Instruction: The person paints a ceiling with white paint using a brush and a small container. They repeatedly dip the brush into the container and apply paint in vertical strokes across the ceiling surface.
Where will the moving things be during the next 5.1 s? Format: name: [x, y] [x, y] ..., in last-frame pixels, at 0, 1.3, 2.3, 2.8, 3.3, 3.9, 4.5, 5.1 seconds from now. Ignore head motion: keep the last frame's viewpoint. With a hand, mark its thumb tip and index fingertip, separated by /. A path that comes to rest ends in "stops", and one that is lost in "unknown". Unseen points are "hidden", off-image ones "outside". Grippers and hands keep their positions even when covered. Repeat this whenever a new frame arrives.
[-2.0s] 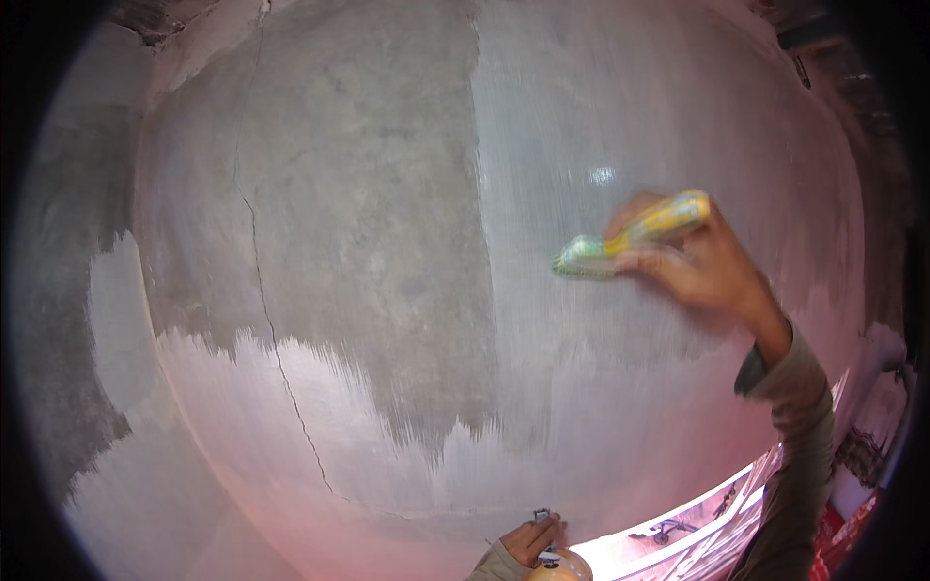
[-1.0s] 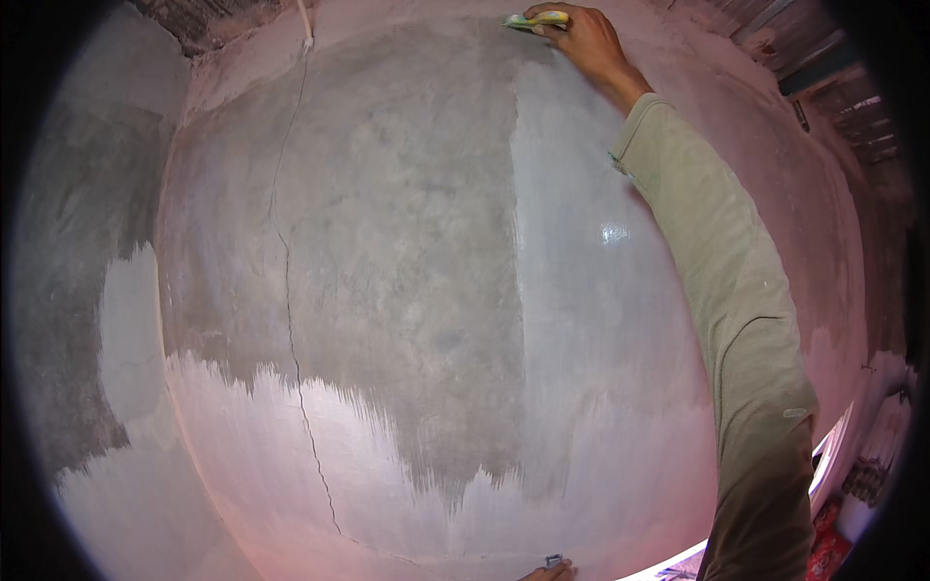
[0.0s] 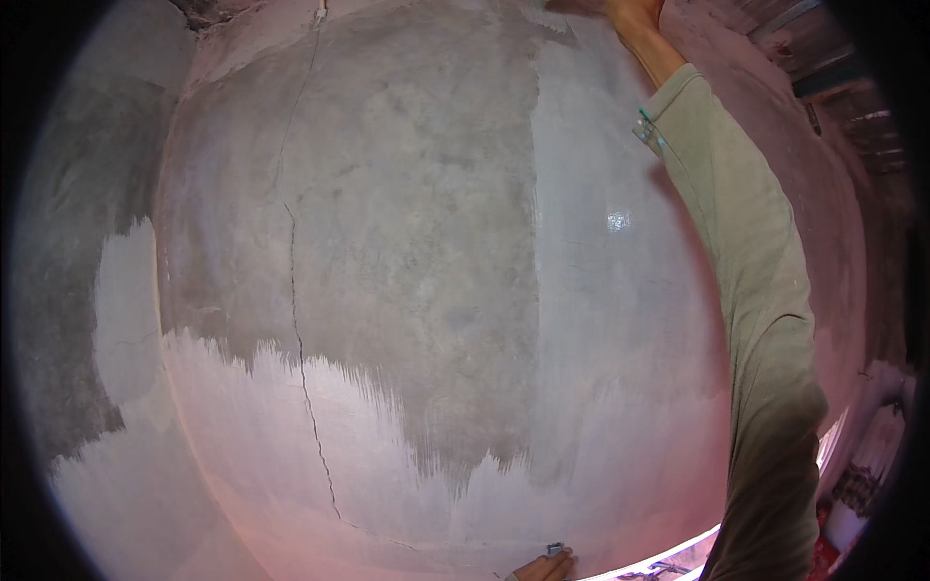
green and yellow paintbrush: hidden hidden [547, 24] [577, 59] [614, 113] [671, 127] [672, 178] [692, 394]
left hand: [550, 578]/[561, 559] [556, 580]/[566, 556] outside/[569, 559] outside/[565, 562] outside/[568, 557] stops
right hand: outside outside [563, 5]/[578, 12] outside/[589, 0] [597, 118]/[606, 111] [655, 136]/[662, 137] [656, 175]/[662, 170] [676, 392]/[686, 373]

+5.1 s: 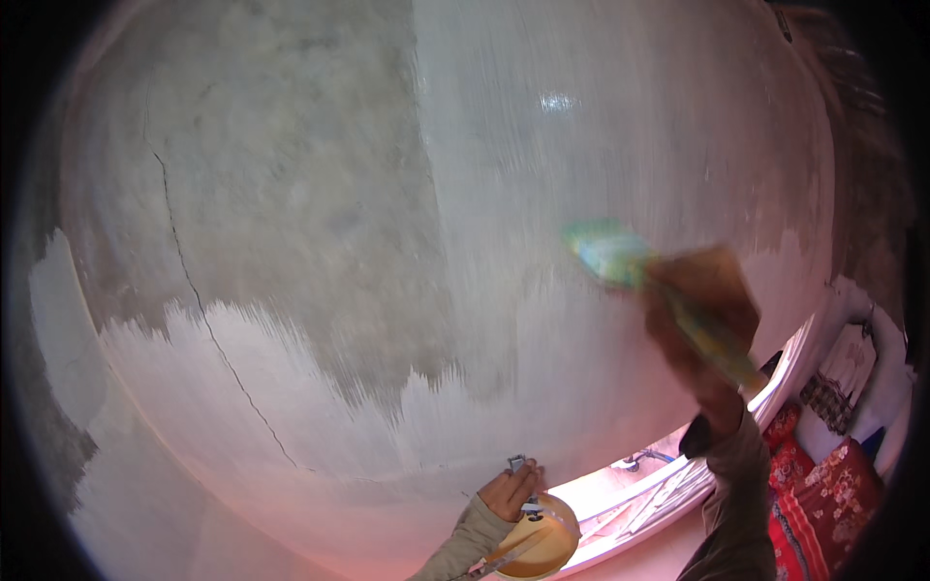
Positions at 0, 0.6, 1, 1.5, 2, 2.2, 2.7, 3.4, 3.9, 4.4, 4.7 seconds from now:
green and yellow paintbrush: [661, 295] [577, 347] [608, 321] [594, 385] [596, 322] [582, 441] [586, 418] [631, 475] [562, 499] hidden hidden
right hand: [640, 289]/[652, 267] [572, 357]/[572, 331] [590, 339]/[600, 310] [573, 395]/[584, 368] [588, 349]/[579, 317] [583, 452]/[573, 425] [584, 430]/[573, 412] [635, 471]/[634, 462] [556, 511]/[552, 501] [539, 526]/[529, 509] [540, 527]/[530, 508]

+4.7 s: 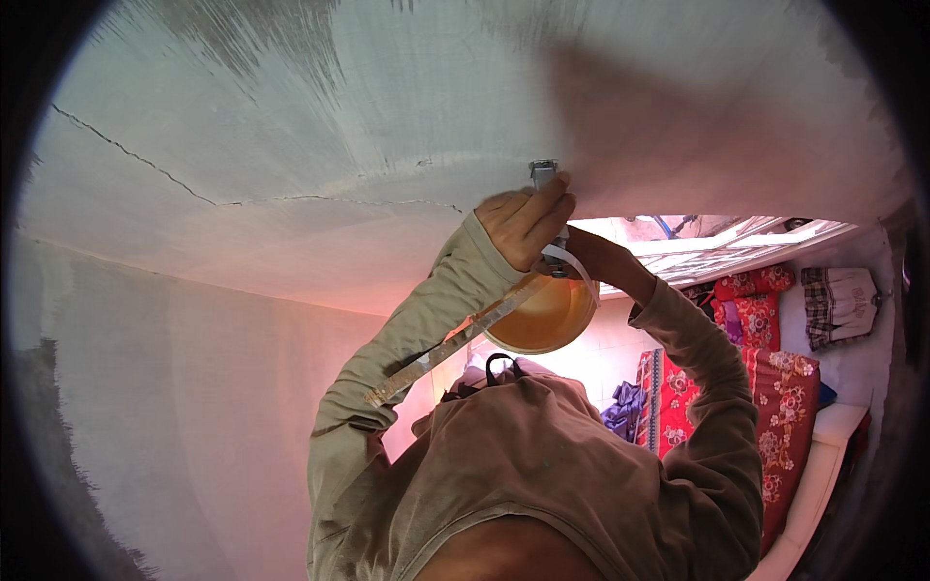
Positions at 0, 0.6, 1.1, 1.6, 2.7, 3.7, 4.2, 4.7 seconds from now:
green and yellow paintbrush: hidden hidden hidden hidden [604, 257] [752, 99] hidden hidden
right hand: [546, 272]/[537, 242] [543, 278]/[537, 231] [541, 277]/[533, 237] [542, 262]/[534, 240] [644, 256]/[626, 253] [783, 117]/[773, 77] unknown

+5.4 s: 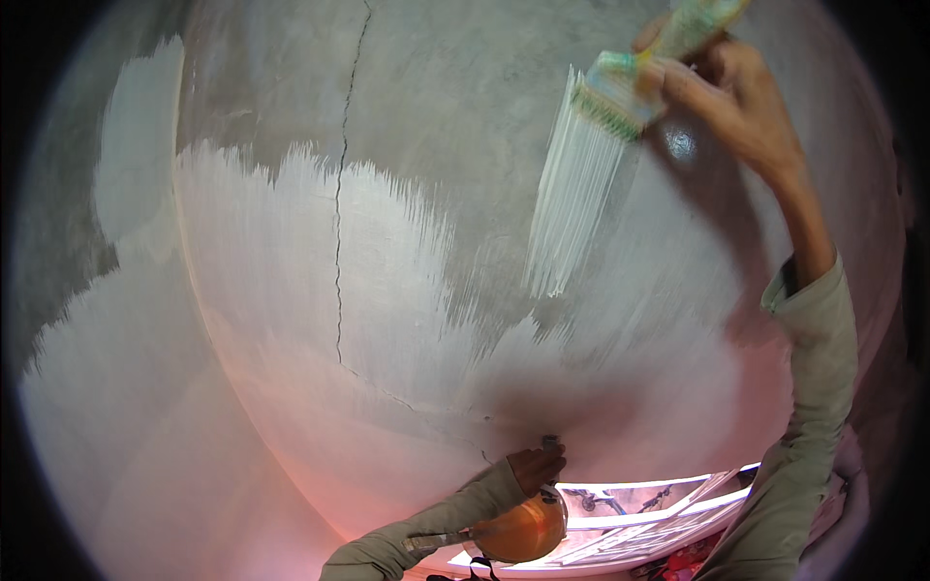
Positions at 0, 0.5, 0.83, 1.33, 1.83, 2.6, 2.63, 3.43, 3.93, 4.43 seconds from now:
green and yellow paintbrush: [657, 58] [594, 226] [648, 3] outside outside [690, 114] [693, 90] [557, 343] [589, 345] [563, 414]
right hand: [650, 79]/[649, 62] [610, 205]/[595, 184] [650, 29]/[643, 3] outside outside [664, 142]/[663, 106] [673, 114]/[671, 79] [559, 350]/[551, 329] [583, 350]/[581, 330] [564, 423]/[559, 411]

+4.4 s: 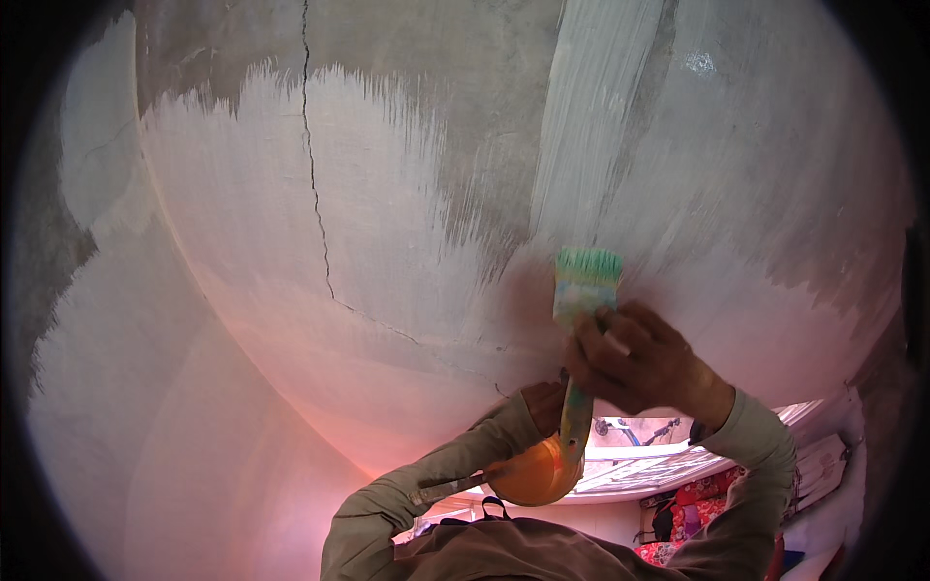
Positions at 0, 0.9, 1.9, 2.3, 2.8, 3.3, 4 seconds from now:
green and yellow paintbrush: [583, 349] [615, 320] [732, 182] hidden [629, 118] [610, 243] [612, 176]
right hand: [584, 359]/[578, 345] [625, 308]/[614, 298] [723, 171]/[721, 142] unknown

